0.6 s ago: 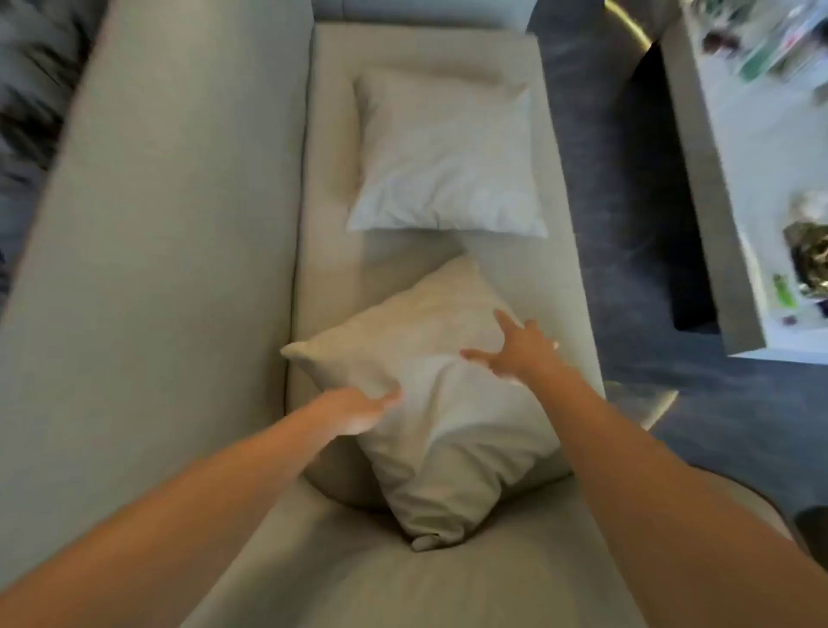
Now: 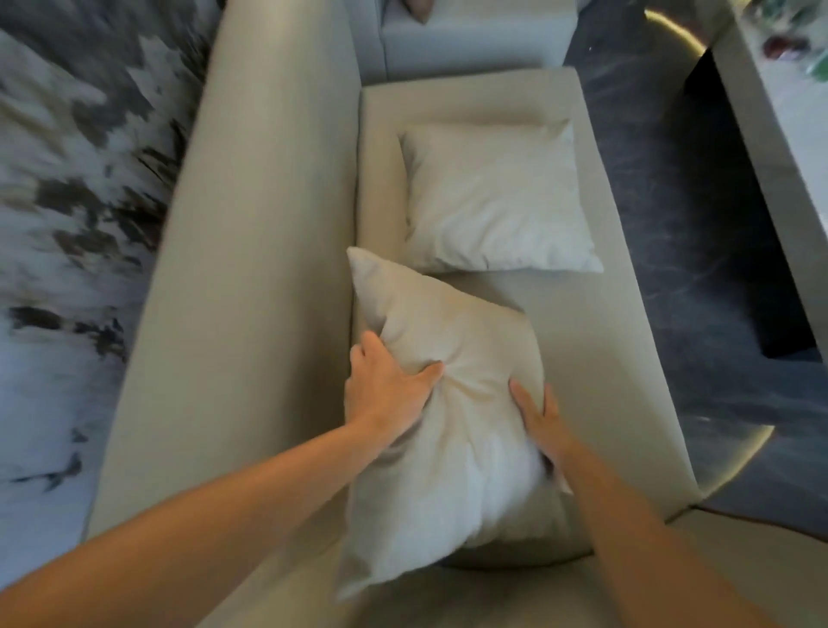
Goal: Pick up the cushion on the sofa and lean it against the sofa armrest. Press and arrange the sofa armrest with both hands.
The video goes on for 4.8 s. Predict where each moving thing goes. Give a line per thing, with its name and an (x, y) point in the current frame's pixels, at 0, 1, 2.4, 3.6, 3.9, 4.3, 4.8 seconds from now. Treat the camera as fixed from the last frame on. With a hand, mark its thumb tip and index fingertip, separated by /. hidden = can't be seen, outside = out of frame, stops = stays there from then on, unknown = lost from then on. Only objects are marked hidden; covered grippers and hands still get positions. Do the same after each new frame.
cream square cushion: (446, 421) (365, 312) stops
cream square cushion: (498, 198) (498, 198) (351, 93) (358, 134) stops
curved cream and tan sofa section: (517, 304) (517, 304) (517, 304) (483, 456) (484, 555) (487, 573) (442, 536)
left hand: (442, 359)/(383, 344) (444, 207)/(419, 188) (322, 145)/(332, 86) outside outside outside outside
right hand: (506, 378)/(541, 380) (512, 198)/(535, 192) (373, 133)/(393, 145) outside outside outside outside

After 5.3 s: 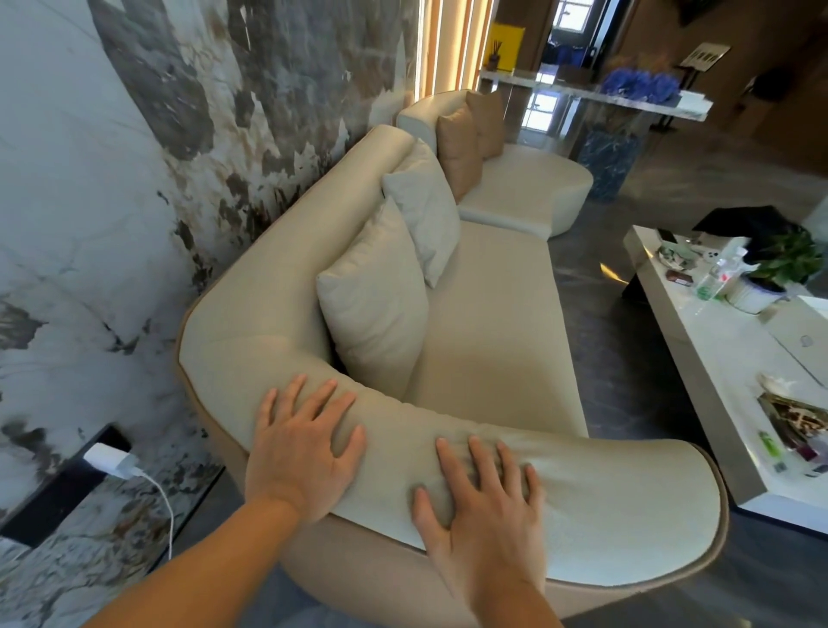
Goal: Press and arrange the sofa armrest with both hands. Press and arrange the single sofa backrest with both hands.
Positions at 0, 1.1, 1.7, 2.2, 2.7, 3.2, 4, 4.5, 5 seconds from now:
curved cream and tan sofa section: (446, 343) (430, 276) (379, 297) hidden hidden hidden hidden hidden hidden
left hand: (359, 427)/(350, 396) (361, 347)/(359, 322) (343, 354)/(336, 343) (395, 459)/(386, 464) unknown
right hand: (419, 496)/(440, 450) (392, 413)/(412, 396) (382, 394)/(410, 373) (502, 551)/(505, 533) unknown

